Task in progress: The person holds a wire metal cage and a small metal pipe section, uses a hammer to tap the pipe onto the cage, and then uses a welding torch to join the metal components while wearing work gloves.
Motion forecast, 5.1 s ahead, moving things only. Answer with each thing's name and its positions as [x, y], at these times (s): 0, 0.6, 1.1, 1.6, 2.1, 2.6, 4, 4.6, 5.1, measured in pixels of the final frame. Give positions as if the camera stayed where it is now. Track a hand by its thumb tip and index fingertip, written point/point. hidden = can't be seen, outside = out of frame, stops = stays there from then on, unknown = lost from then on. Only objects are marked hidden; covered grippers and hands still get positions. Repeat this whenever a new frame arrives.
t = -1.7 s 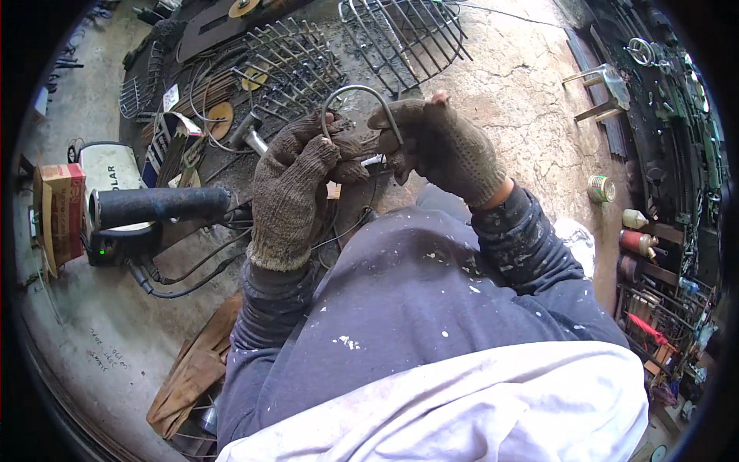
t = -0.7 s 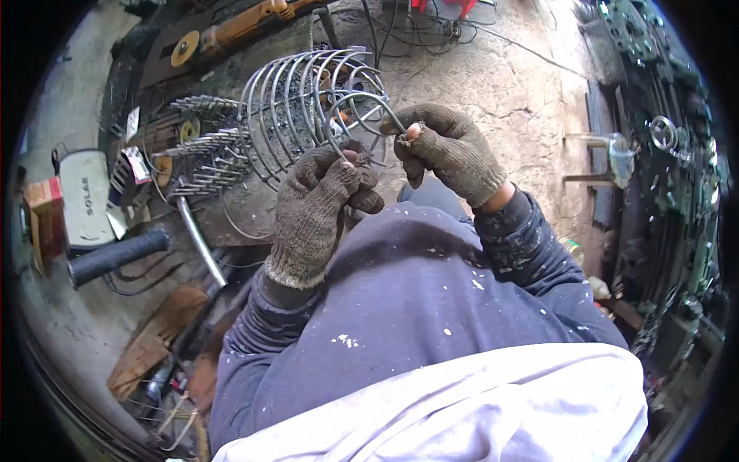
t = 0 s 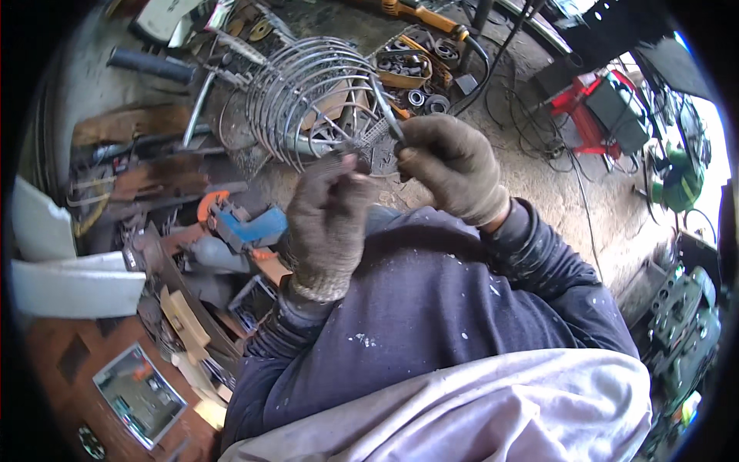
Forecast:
U-shaped bent metal rod: [360, 89] [370, 146] [375, 131] [343, 139] [332, 118] [330, 117] [332, 116] stops
left hand: [359, 172]/[354, 160] [377, 209]/[381, 200] [386, 189]/[391, 188] [363, 184]/[361, 178] [346, 164]/[347, 161] [342, 167]/[340, 158] [342, 163]/[339, 156] stops
right hand: [407, 155]/[396, 137] [405, 219]/[408, 182] [422, 152]/[415, 159] [384, 149]/[384, 157] [387, 138]/[386, 144] [502, 163]/[502, 170] [472, 211]/[448, 205] [471, 183]/[465, 168] [493, 178]/[496, 169]

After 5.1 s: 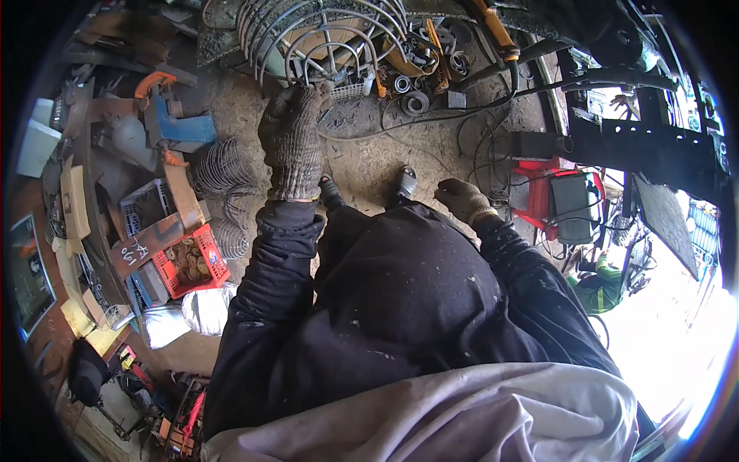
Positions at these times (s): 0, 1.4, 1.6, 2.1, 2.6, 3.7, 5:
welding electrode holder: [630, 77] [653, 102] [668, 131] [614, 127] [523, 119] [450, 108] [446, 102]
right hand: [437, 193]/[443, 186] [625, 71]/[628, 82] [628, 108]/[633, 112] [591, 156]/[602, 138] [509, 159]/[508, 122] [461, 150]/[466, 112] [458, 145]/[461, 110]

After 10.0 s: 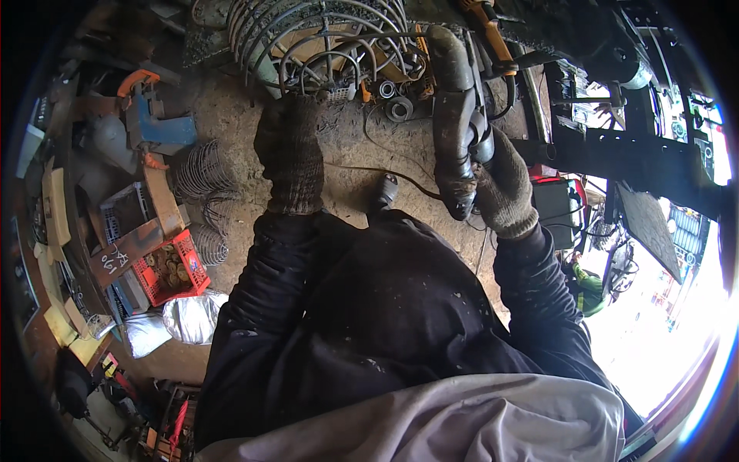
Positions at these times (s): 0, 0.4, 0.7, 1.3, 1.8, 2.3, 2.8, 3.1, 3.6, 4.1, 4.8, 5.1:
welding electrode holder: [457, 120] [446, 120] [446, 120] [442, 121] [438, 122] [448, 129] [453, 124] [456, 121] [447, 123] [443, 121] stops
left hand: [301, 103]/[302, 101] [304, 107]/[297, 96] [300, 106]/[301, 104] [301, 108]/[301, 103] [301, 110]/[299, 104] [311, 113]/[302, 106] [309, 106]/[305, 100] [308, 106]/[305, 99] [314, 106]/[306, 96] stops

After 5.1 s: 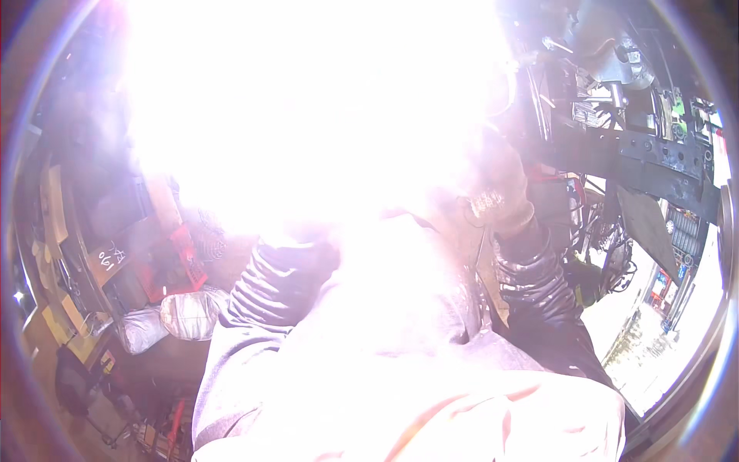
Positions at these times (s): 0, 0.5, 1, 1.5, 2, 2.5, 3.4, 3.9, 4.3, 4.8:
left hand: [313, 102]/[308, 97] [314, 101]/[308, 94] [312, 96]/[305, 89] [316, 92]/[307, 85] [315, 95]/[307, 86] [293, 109]/[287, 99] [298, 106]/[295, 98] [298, 111]/[291, 103] [309, 98]/[303, 95] [309, 93]/[307, 91]
right hand: [448, 168]/[446, 129] [477, 158]/[465, 125] [448, 164]/[460, 118] [441, 165]/[454, 117] [462, 173]/[467, 119] [435, 171]/[449, 121] [428, 172]/[421, 130] [446, 180]/[456, 134] [448, 164]/[456, 123] [451, 167]/[463, 120]

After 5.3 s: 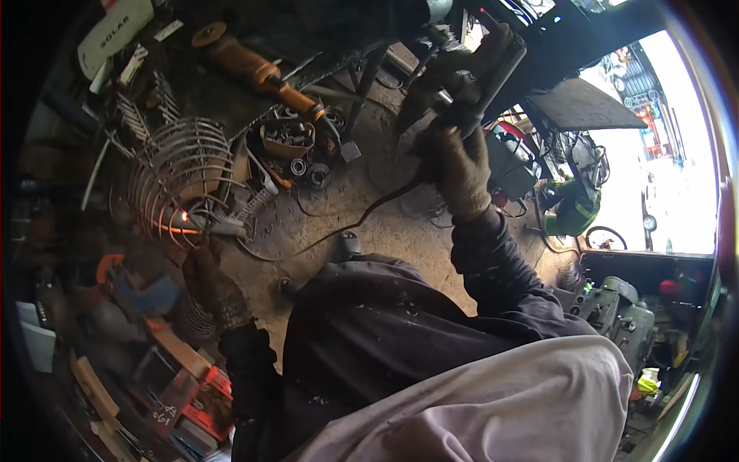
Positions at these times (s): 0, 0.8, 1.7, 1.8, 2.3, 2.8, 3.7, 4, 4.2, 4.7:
domed wire cage: [185, 179] [185, 179] [185, 179] [185, 179] [187, 195] [176, 184] [157, 201] [157, 201] [157, 201] [194, 182]
welding electrode holder: [464, 87] [464, 26] [439, 41] [439, 41] [439, 41] [439, 41] hidden hidden hidden hidden
metal-handled hammer: [99, 162] [99, 162] [99, 162] [99, 162] [99, 162] [99, 162] [108, 143] [78, 163] [256, 172] [239, 226]
left hand: [198, 249]/[200, 239] [203, 248]/[204, 239] [214, 248]/[212, 237] [213, 247]/[211, 233] [220, 245]/[214, 229] [224, 240]/[221, 229] [102, 183]/[93, 183] [107, 222]/[104, 230] [233, 284]/[212, 256] [160, 132]/[150, 132]
right hand: [443, 128]/[439, 109] [442, 28]/[457, 34] [323, 134]/[331, 120] [264, 191]/[262, 183] [230, 205]/[223, 207] [238, 202]/[230, 200] [315, 258]/[312, 253] [216, 257]/[227, 209] [186, 241]/[206, 172] [230, 253]/[243, 225]

